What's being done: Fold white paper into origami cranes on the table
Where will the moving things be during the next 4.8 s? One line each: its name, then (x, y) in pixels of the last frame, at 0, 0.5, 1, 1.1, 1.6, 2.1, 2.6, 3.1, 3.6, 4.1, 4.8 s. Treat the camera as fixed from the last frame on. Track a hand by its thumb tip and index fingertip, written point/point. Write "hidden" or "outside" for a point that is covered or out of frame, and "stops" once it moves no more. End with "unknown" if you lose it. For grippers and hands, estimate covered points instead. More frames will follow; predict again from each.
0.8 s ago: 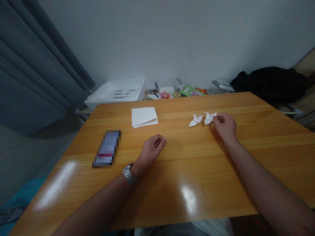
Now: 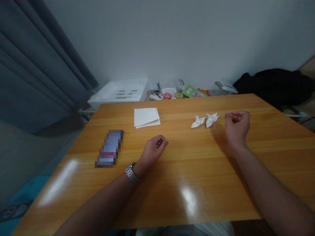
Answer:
white notebook paper sheet: (146, 117) (146, 117) (146, 117) (146, 117) (146, 117) (149, 115) (149, 115) (147, 113) (151, 116) (161, 135) (180, 142)
left hand: (168, 140)/(166, 146) (168, 140)/(166, 146) (163, 135)/(164, 135) (157, 130)/(159, 128) (148, 123)/(147, 116) (146, 124)/(144, 120) (145, 120)/(143, 122) (141, 113)/(139, 116) (142, 124)/(140, 122) (156, 146)/(157, 145) (177, 161)/(176, 151)

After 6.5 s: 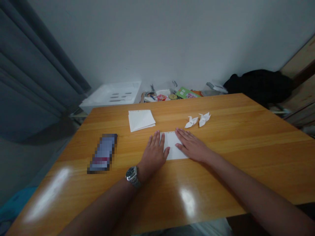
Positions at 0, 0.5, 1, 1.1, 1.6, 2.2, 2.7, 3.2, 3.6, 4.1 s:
left hand: (169, 148)/(164, 135) (171, 153)/(167, 138) (162, 150)/(167, 140) (161, 150)/(167, 140) (164, 148)/(165, 139) (170, 158)/(170, 143) (169, 155)/(171, 146) (170, 157)/(171, 146) (166, 151)/(169, 145) (167, 149)/(168, 144)
right hand: (176, 145)/(174, 132) (176, 145)/(175, 131) (177, 145)/(174, 134) (178, 146)/(173, 136) (178, 151)/(172, 141) (180, 147)/(175, 138) (179, 148)/(174, 138) (180, 153)/(173, 146) (179, 150)/(174, 147) (180, 144)/(177, 143)

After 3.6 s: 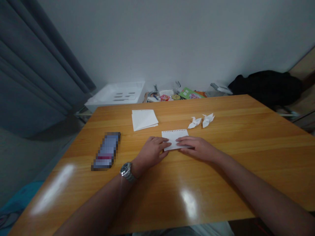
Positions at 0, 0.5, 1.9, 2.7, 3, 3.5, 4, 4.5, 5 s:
left hand: (169, 151)/(172, 145) (170, 149)/(171, 144) (168, 144)/(168, 135) (167, 141)/(167, 134) stops
right hand: (182, 150)/(177, 147) (183, 145)/(180, 143) (181, 143)/(179, 129) (180, 145)/(177, 131) (180, 144)/(177, 131) (181, 142)/(177, 134) (183, 138)/(182, 131) (183, 137)/(183, 137) (184, 136)/(184, 137)

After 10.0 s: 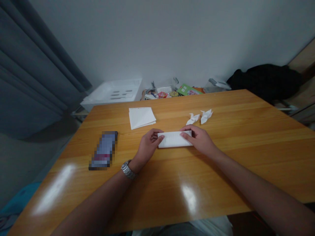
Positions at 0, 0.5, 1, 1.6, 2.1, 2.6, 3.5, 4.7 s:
white notebook paper sheet: (175, 139) (175, 140) (175, 140) (176, 142) (177, 146) (178, 147) (177, 139) (175, 137)
left hand: (164, 136)/(162, 134) (164, 136)/(161, 137) (165, 137)/(161, 138) (165, 138)/(163, 139) (168, 141)/(166, 142) (168, 140)/(166, 140) (165, 135)/(164, 135) (175, 143)/(176, 143)
right hand: (182, 134)/(181, 132) (182, 134)/(181, 134) (182, 134)/(181, 135) (181, 136)/(179, 134) (179, 142)/(178, 143) (180, 143)/(179, 145) (181, 135)/(179, 137) (180, 133)/(179, 136)

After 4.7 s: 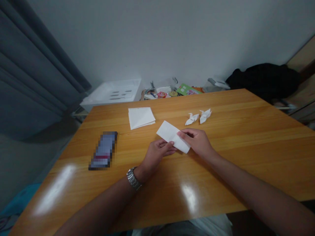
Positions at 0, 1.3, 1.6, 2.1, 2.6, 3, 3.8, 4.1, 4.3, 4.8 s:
white notebook paper sheet: (174, 136) (172, 138) (172, 139) (170, 141) (169, 143) (169, 144) (173, 152) stops
left hand: (174, 143)/(175, 143) (165, 136)/(166, 140) (165, 137)/(166, 140) (161, 134)/(162, 137) (158, 132)/(159, 134) (159, 132)/(158, 135) (166, 136)/(164, 139) stops
right hand: (179, 133)/(178, 135) (175, 138)/(175, 141) (175, 139)/(175, 143) (174, 142)/(175, 145) (173, 144)/(175, 148) (173, 144)/(175, 148) (175, 138)/(176, 143) stops

